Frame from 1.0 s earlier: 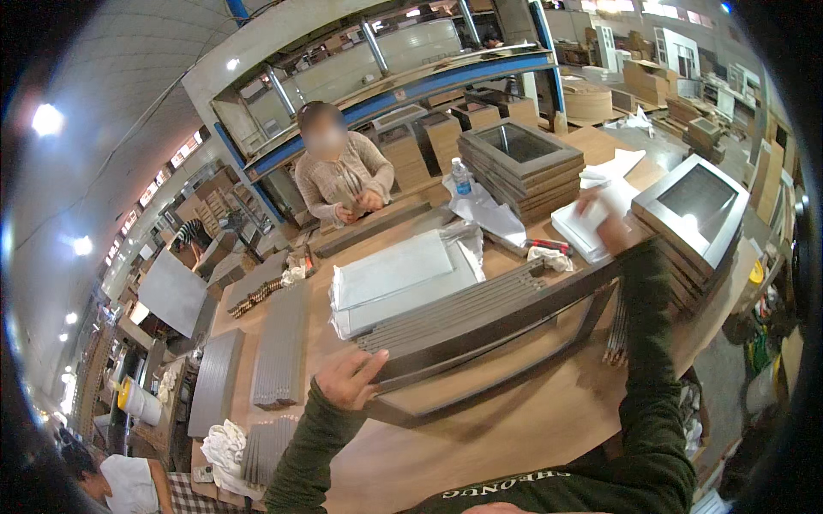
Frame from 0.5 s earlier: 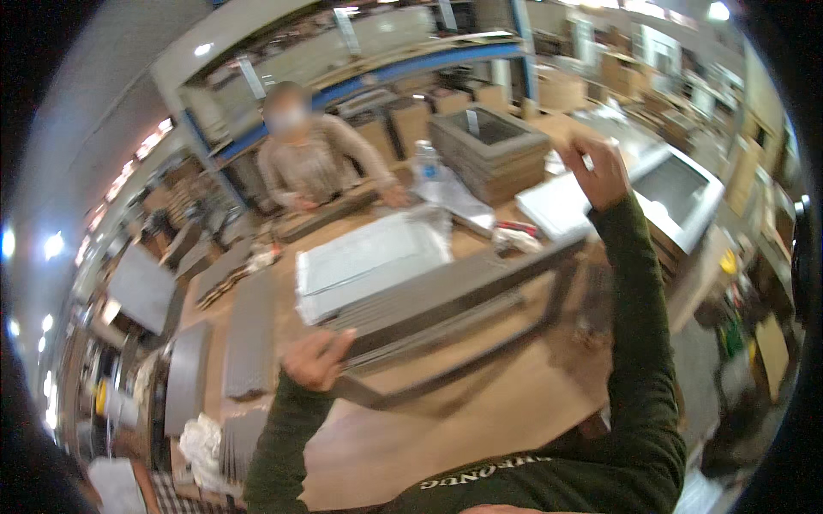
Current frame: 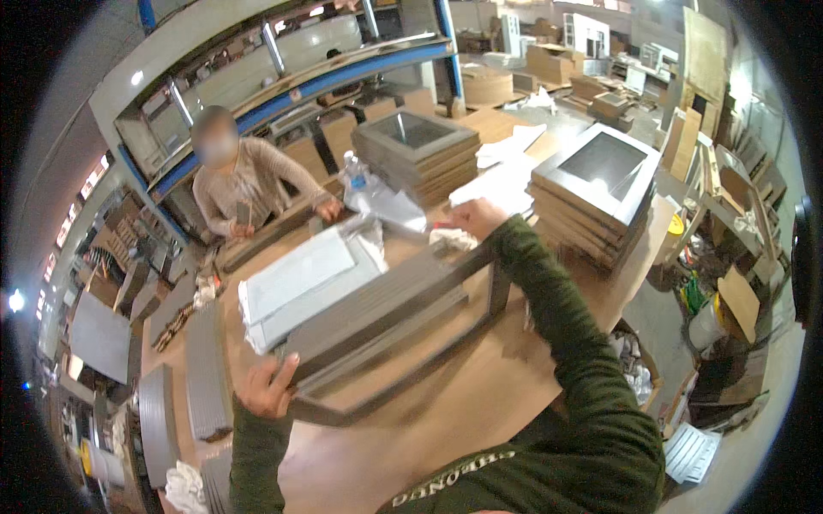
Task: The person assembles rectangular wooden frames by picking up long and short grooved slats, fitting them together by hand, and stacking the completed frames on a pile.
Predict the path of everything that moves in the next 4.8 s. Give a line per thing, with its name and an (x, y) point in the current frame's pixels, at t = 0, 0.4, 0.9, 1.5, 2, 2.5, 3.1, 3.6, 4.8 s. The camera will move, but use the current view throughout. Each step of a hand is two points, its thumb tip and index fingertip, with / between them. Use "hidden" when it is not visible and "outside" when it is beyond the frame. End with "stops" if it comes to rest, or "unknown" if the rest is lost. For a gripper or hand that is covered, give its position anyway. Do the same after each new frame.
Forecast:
dark grey rectangular wooden frame: (401, 321) (397, 323) (390, 334) (375, 346) (381, 348) (375, 343) (368, 371) (274, 262) (380, 325)
left hand: (291, 386)/(298, 357) (290, 392)/(288, 359) (295, 383)/(294, 381) (299, 390)/(289, 381) (317, 379)/(305, 379) (297, 382)/(289, 375) (411, 404)/(413, 400) (199, 381)/(159, 354) (311, 408)/(279, 363)
right hand: (458, 221)/(462, 223) (457, 214)/(463, 211) (374, 327)/(378, 302) (357, 355)/(351, 331) (362, 355)/(348, 320) (267, 407)/(250, 360) (407, 356)/(385, 317) (380, 349)/(388, 308) (487, 273)/(505, 225)

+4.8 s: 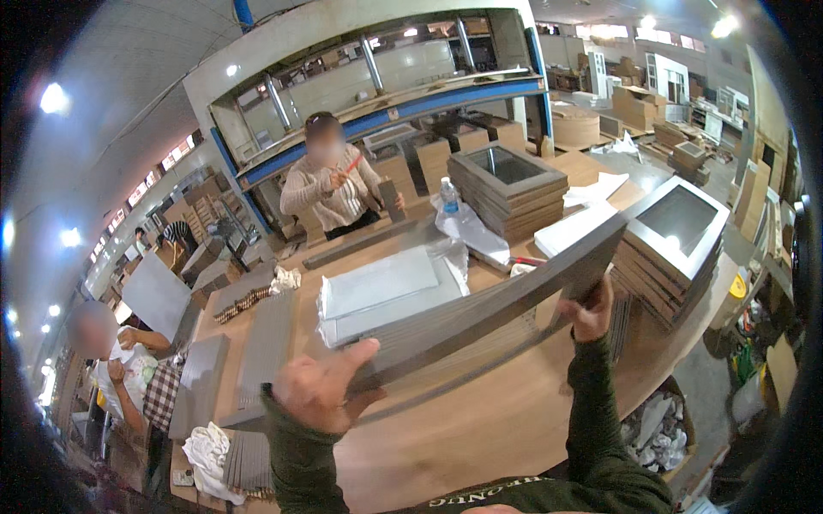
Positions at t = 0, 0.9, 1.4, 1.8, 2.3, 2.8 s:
dark grey rectangular wooden frame: (463, 332) (463, 381) (435, 362) (450, 378) (457, 369) (463, 408)
left hand: (383, 394)/(367, 346) (357, 428)/(339, 402) (331, 415)/(310, 388) (390, 406)/(367, 393) (374, 401)/(351, 385) (396, 451)/(385, 432)
right hand: (562, 303)/(583, 262) (564, 358)/(587, 337) (572, 304)/(572, 285) (557, 344)/(573, 324) (568, 328)/(579, 307) (527, 409)/(513, 385)

